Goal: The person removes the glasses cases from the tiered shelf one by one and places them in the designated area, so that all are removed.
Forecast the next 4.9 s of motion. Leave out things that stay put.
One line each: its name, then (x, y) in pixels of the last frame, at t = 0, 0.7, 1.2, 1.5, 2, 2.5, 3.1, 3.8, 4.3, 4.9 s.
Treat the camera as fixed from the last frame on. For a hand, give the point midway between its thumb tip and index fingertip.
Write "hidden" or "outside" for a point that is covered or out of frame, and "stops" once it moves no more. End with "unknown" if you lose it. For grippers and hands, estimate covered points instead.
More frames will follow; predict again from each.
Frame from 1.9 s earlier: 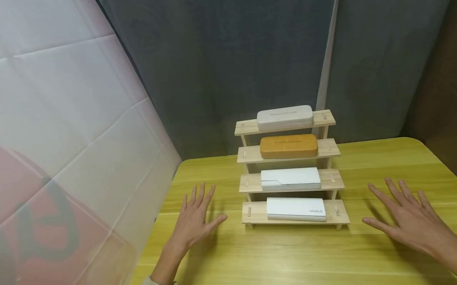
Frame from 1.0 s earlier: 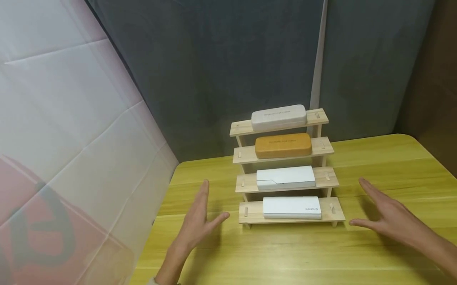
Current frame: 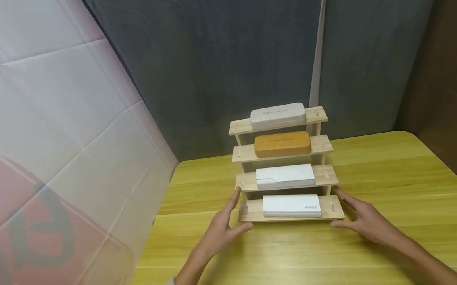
white rectangular glasses case with logo: (291, 206) (291, 206) (291, 206) (291, 206) (291, 206) (291, 206) (291, 206) (290, 207) (287, 208) (272, 200)
left hand: (236, 204) (249, 210) (256, 205) (258, 203) (261, 202) (262, 204) (263, 204) (261, 205) (258, 206) (241, 199)

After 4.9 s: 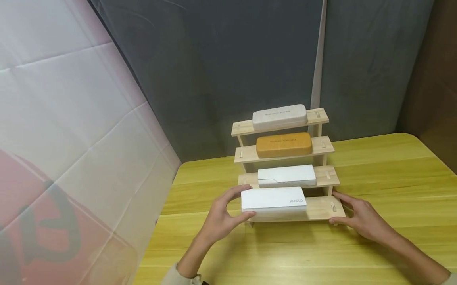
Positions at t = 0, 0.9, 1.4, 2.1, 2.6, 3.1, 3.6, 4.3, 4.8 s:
white rectangular glasses case with logo: (273, 199) (236, 179) (224, 172) (215, 165) (212, 161) (207, 159) (210, 162) (218, 173) (217, 173)
left hand: (243, 199) (208, 183) (198, 177) (191, 170) (188, 166) (185, 165) (190, 168) (197, 178) (196, 178)

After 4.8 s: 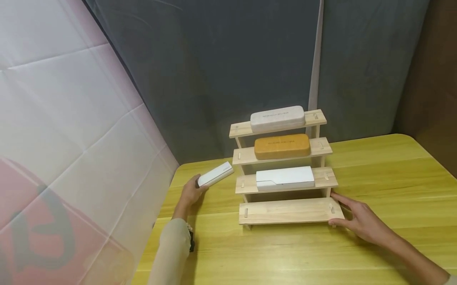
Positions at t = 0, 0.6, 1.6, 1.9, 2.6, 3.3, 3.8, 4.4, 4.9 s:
left hand: (194, 180) (194, 179) (192, 178) (191, 176) (187, 172) (190, 168) (191, 167) (202, 167) (213, 171)

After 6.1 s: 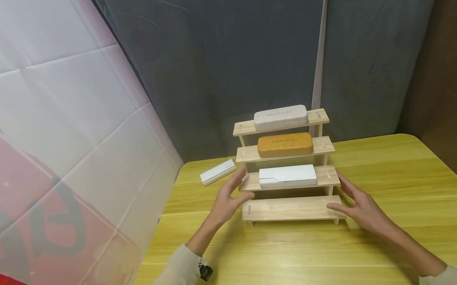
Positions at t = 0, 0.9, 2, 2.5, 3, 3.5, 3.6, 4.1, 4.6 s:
left hand: (239, 180) (248, 180) (255, 176) (256, 174) (256, 176) (258, 176) stops
right hand: (322, 186) (320, 182) (316, 175) stops

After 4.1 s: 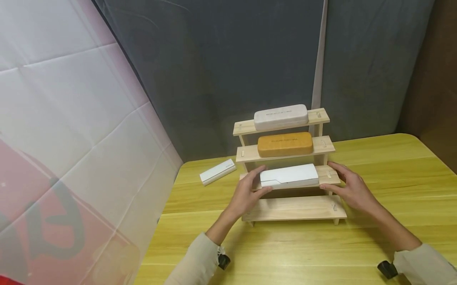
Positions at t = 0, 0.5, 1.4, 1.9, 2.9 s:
white glasses case with angled flap: (289, 176) (289, 177) (281, 175) (272, 169) (244, 152)
left hand: (258, 177) (259, 179) (250, 176) (241, 171) (216, 158)

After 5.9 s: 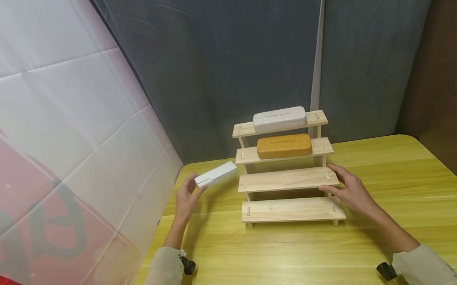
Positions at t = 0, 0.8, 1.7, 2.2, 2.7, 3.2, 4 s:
white glasses case with angled flap: (216, 175) (221, 185) stops
left hand: (193, 180) (201, 196) (199, 190) (198, 188) (195, 185) (192, 179) (198, 162)

